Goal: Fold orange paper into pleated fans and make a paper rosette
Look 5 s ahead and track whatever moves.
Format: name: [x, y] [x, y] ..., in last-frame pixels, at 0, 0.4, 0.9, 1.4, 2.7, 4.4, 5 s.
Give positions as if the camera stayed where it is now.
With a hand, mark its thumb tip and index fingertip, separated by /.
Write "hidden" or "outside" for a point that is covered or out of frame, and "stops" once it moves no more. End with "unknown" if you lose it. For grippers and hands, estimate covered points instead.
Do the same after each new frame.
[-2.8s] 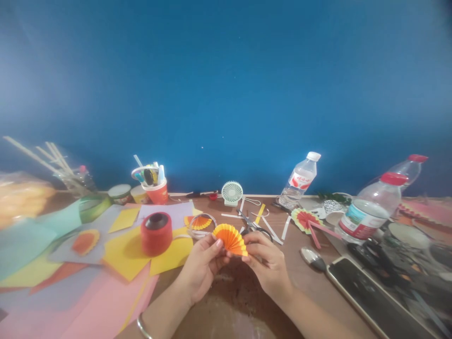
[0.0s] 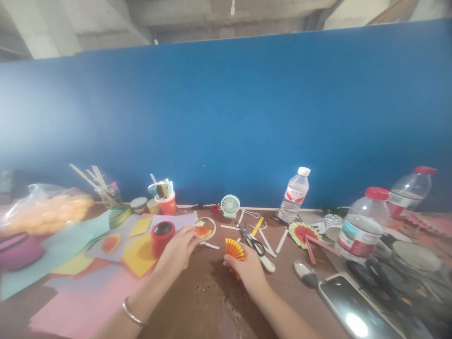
orange and yellow pleated paper fan: [234, 250] [235, 253] [241, 251] [244, 252] [254, 252] [249, 265] [242, 271]
thin roll of white tape: [205, 229] [208, 230] [227, 244] [230, 246] [232, 249] [230, 278] [223, 281]
yellow paper square: hidden hidden [187, 259] [187, 262] [186, 272] [174, 289] [174, 289]
long white backing strip: [210, 246] [208, 261] [217, 296] [216, 300] stops
left hand: [201, 239]/[201, 242] [201, 244]/[202, 246] [206, 271]/[209, 255] [208, 279]/[212, 266] [193, 256]/[196, 260] unknown
right hand: [226, 255]/[228, 250] [227, 259]/[227, 247] [237, 251]/[238, 248] [241, 251]/[243, 247] [255, 247]/[253, 246] [250, 265]/[245, 264] [241, 274]/[235, 272]

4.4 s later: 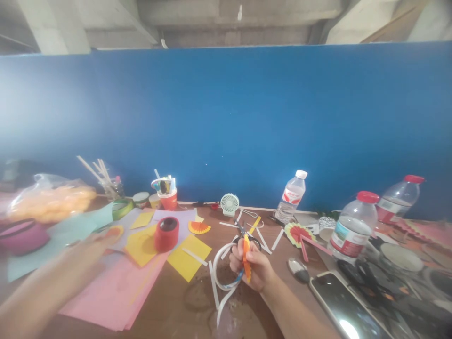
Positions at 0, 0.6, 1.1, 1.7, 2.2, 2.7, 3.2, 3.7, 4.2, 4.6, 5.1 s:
orange and yellow pleated paper fan: [246, 257] [239, 263] [244, 259] [248, 245] [253, 238] [240, 259] [220, 266] [220, 271] stops
thin roll of white tape: [228, 266] [221, 270] [224, 259] [228, 247] [235, 237] [208, 258] [193, 250] [192, 248] [194, 257] [194, 251] [195, 245]
right hand: [247, 256]/[243, 256] [238, 264]/[233, 263] [245, 256]/[240, 257] [251, 237]/[248, 236] [255, 231]/[252, 230] [240, 252]/[234, 253] [221, 257]/[222, 243] [232, 242]/[234, 240] [249, 231]/[253, 229] [247, 233]/[250, 231] [250, 236]/[258, 224]

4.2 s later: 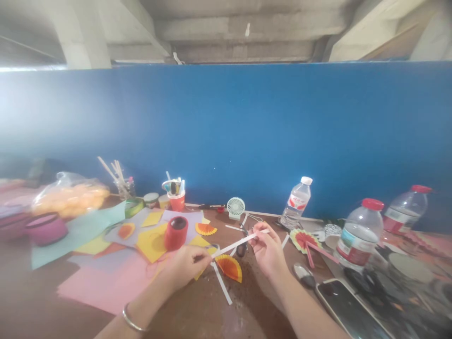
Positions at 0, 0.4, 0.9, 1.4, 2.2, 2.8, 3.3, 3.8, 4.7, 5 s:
orange and yellow pleated paper fan: [230, 267] [230, 267] [230, 267] [230, 267] [230, 267] [230, 267] [227, 267] [224, 267] [219, 261] [218, 256]
thin roll of white tape: [204, 252] [204, 248] [206, 244] [215, 254] [223, 254] [223, 252] [218, 258] [209, 254] [194, 247] [194, 247]
left hand: [210, 256]/[207, 270] [209, 256]/[213, 257] [211, 253]/[214, 255] [217, 264]/[217, 274] [217, 254]/[215, 264] [216, 257]/[219, 264] [211, 261]/[210, 267] unknown
right hand: [256, 231]/[260, 230] [254, 233]/[257, 232] [257, 237]/[264, 225] [220, 267]/[222, 262] [223, 260]/[225, 255] [229, 257]/[226, 250] [225, 263]/[223, 267] [235, 253]/[241, 225] [226, 258]/[240, 227] [224, 259]/[235, 228]

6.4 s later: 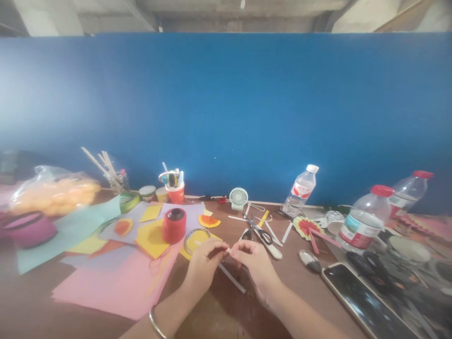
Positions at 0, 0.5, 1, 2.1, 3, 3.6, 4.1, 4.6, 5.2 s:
left hand: [223, 252]/[228, 250] [228, 253]/[230, 250] [229, 251]/[227, 246] [229, 248]/[228, 242] [230, 249]/[230, 241] [226, 245]/[221, 236] [227, 247]/[225, 242] [224, 242]/[220, 240] [224, 242]/[217, 237]
right hand: [230, 253]/[234, 258] [234, 251]/[236, 255] [233, 246]/[237, 254] [237, 243]/[235, 248] [236, 244]/[234, 248] [232, 249]/[232, 247] [232, 249]/[235, 254] stops

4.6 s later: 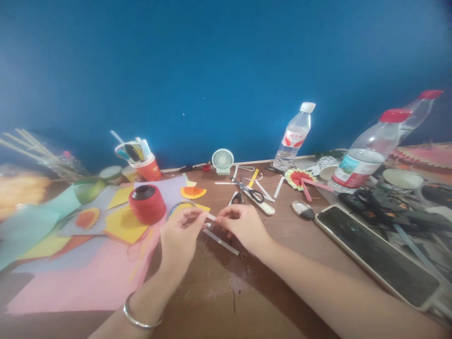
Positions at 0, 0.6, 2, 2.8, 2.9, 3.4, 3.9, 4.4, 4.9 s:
left hand: [206, 214]/[202, 213] [205, 214]/[198, 210] [209, 215]/[204, 208] [209, 219]/[203, 214] [207, 217]/[201, 212] [205, 213]/[197, 209] [203, 212]/[196, 208] [204, 212]/[194, 207] [212, 219]/[201, 206]

